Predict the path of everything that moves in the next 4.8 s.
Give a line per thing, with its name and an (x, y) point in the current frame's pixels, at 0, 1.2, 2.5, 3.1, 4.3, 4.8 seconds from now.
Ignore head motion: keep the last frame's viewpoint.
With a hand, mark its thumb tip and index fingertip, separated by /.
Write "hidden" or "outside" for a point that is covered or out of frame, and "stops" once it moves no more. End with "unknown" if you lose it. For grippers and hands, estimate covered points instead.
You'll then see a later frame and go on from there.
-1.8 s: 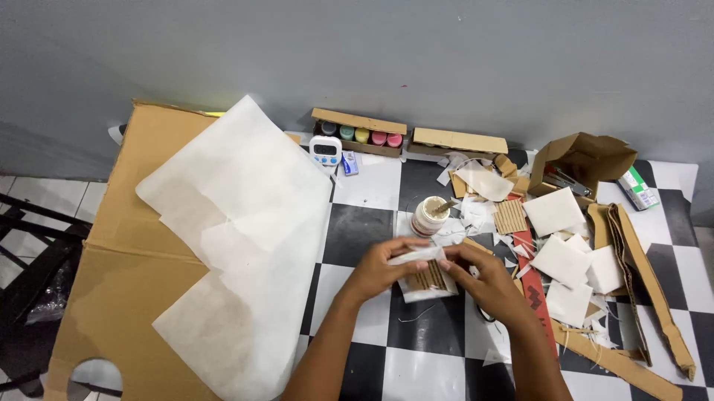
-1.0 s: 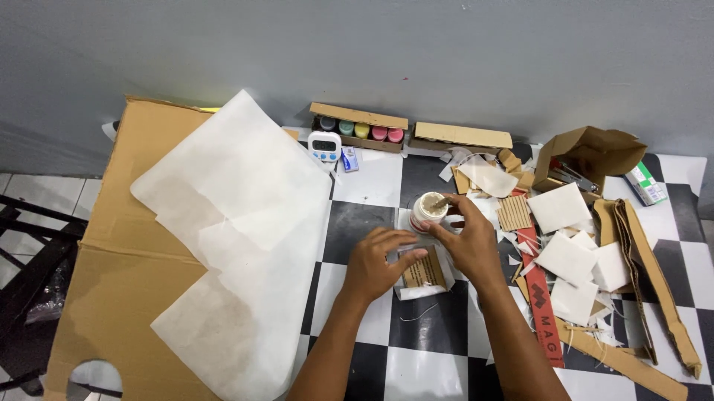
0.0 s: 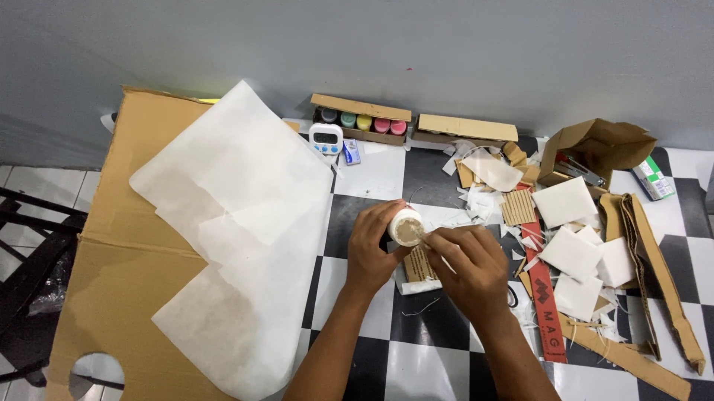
small white glue jar: (406, 225) (407, 225) (400, 224) (401, 223) (401, 221) (398, 210)
flat wooden glue stick: (421, 235) (418, 233) (407, 232) (412, 228) (452, 217) (482, 229)
left hand: (422, 239)/(404, 204) (419, 237)/(404, 204) (415, 236)/(396, 202) (414, 234)/(398, 201) (417, 242)/(393, 204) (405, 224)/(377, 192)
right hand: (426, 240)/(423, 240) (422, 236)/(416, 236) (414, 236)/(407, 239) (423, 232)/(414, 235) (470, 218)/(480, 211) (501, 243)/(502, 239)

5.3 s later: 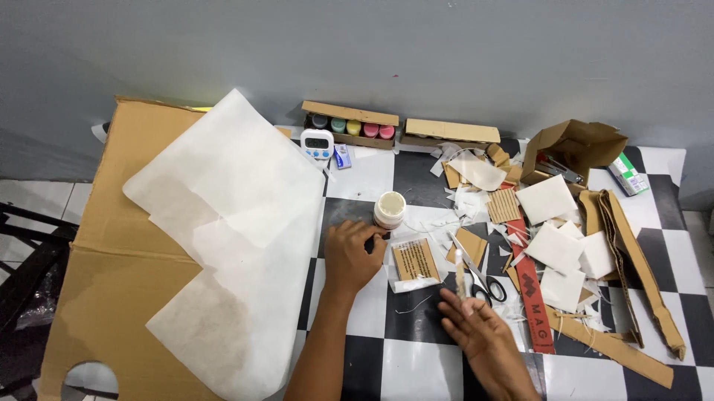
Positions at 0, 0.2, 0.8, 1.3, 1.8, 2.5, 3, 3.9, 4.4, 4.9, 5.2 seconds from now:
flat wooden glue stick: (460, 275) (458, 275) (453, 264) (463, 262) (453, 263) (479, 242) (447, 243) (440, 234) stops
printed cardboard square with white paper wrap: (414, 262) (414, 262) (427, 260) (434, 259) (431, 262) (429, 251) (434, 239) (442, 237) stops
left hand: (378, 236)/(381, 234) (387, 238)/(389, 233) (409, 244)/(410, 241) (412, 252)/(408, 251) (412, 256)/(407, 248) (411, 253)/(422, 242) (416, 247)/(421, 230) stops
right hand: (464, 308)/(468, 311) (459, 303)/(454, 306) (456, 292)/(460, 292) (466, 286)/(471, 285) (462, 283)/(465, 281) (485, 264)/(490, 265) (467, 266)/(472, 260) (463, 255)/(464, 247) stops

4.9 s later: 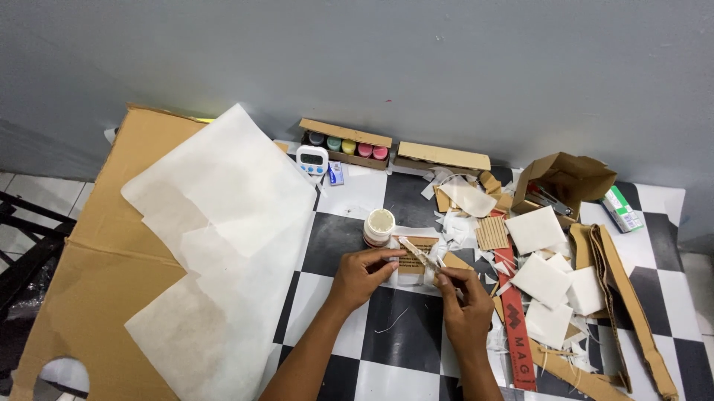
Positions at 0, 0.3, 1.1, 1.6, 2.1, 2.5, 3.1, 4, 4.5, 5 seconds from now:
flat wooden glue stick: (419, 254) (423, 254) (429, 254) (429, 255) (434, 255) (447, 261) (478, 250) (456, 257) (449, 251) (449, 253)
right hand: (441, 277)/(441, 272) (446, 278)/(446, 272) (450, 277)/(450, 271) (449, 276)/(448, 271) (455, 277)/(455, 271) (460, 276)/(461, 261) (471, 270)/(474, 265) (434, 259)/(435, 269) (433, 260)/(431, 267) (430, 264)/(430, 269)

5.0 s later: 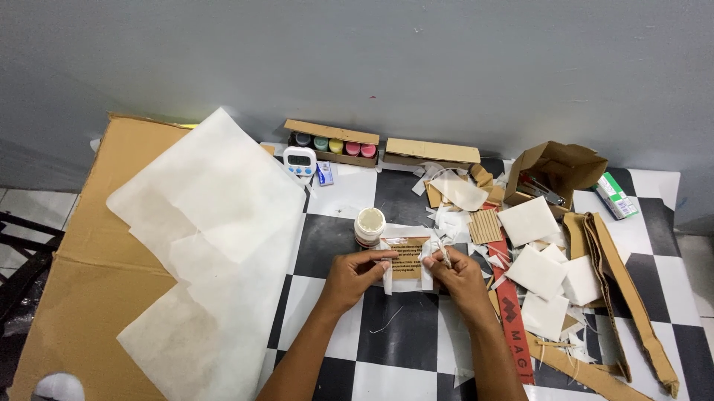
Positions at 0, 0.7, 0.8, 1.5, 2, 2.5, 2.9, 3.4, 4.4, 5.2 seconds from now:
flat wooden glue stick: (442, 250) (438, 248) (436, 250) (426, 252) (432, 250) (436, 250) (432, 252) (439, 257) (433, 263) (432, 266)
printed cardboard square with white paper wrap: (407, 258) (399, 255) (399, 255) (402, 260) (401, 262) (401, 266) (401, 270) stops
right hand: (423, 261)/(423, 266) (447, 257)/(442, 261) (449, 258)/(445, 263) (442, 260)/(437, 267) (447, 257)/(442, 269) (457, 254)/(445, 248) (453, 256)/(444, 253) (462, 255)/(452, 276) (454, 258)/(450, 276) (453, 260)/(450, 282)

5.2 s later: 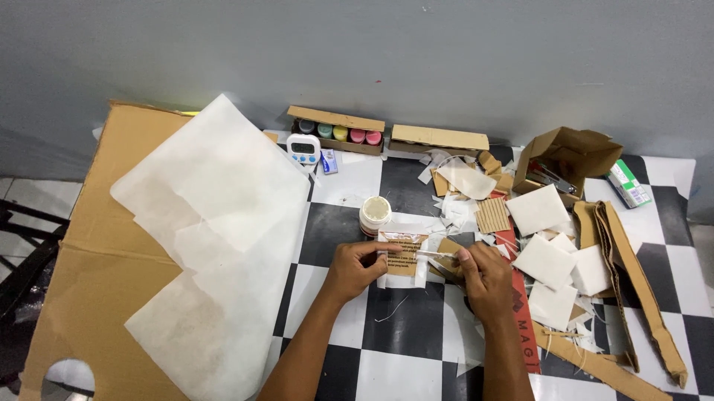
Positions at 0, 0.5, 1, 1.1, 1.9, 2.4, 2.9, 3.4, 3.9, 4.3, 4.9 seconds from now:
flat wooden glue stick: (438, 254) (439, 254) (435, 261) (436, 260) (462, 234) (462, 230) (453, 234) (448, 236) (449, 250) (436, 253) (436, 257)
printed cardboard square with white paper wrap: (402, 257) (403, 257) (403, 256) (402, 257) (405, 256) (408, 258) (405, 265) (400, 267) (396, 268) (398, 278) (397, 283)
left hand: (385, 259)/(401, 246) (384, 259)/(401, 245) (384, 258)/(402, 245) (384, 258)/(401, 245) (387, 258)/(404, 245) (391, 263)/(410, 250) (393, 271)/(417, 253) (392, 270)/(419, 252) (390, 270)/(420, 254) (394, 281)/(424, 264) (389, 286)/(421, 271)
right hand: (460, 248)/(457, 270) (461, 248)/(459, 271) (454, 251)/(457, 277) (455, 252)/(458, 277) (434, 256)/(457, 259) (433, 257)/(452, 259) (426, 262)/(445, 260) (419, 263)/(438, 262) (462, 251)/(460, 269) (457, 252)/(462, 268) (456, 254)/(459, 263)

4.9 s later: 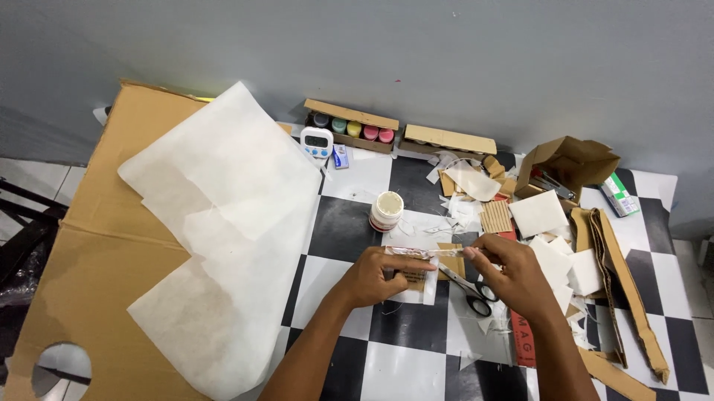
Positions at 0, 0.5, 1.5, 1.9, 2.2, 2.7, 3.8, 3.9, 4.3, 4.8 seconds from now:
flat wooden glue stick: (446, 253) (443, 252) (430, 256) (429, 257) (437, 256) (427, 254) (440, 259) (444, 260) (446, 259) (456, 261)
left hand: (402, 277)/(434, 264) (409, 284)/(441, 273) (406, 288)/(436, 277) stops
right hand: (467, 250)/(468, 259) (453, 255)/(450, 248) (441, 252)/(448, 261) (441, 256)/(446, 263) (454, 253)/(457, 265) (444, 253)/(448, 261) (458, 254)/(462, 265) (464, 257)/(466, 265) (466, 257)/(469, 267) (473, 263)/(469, 256)

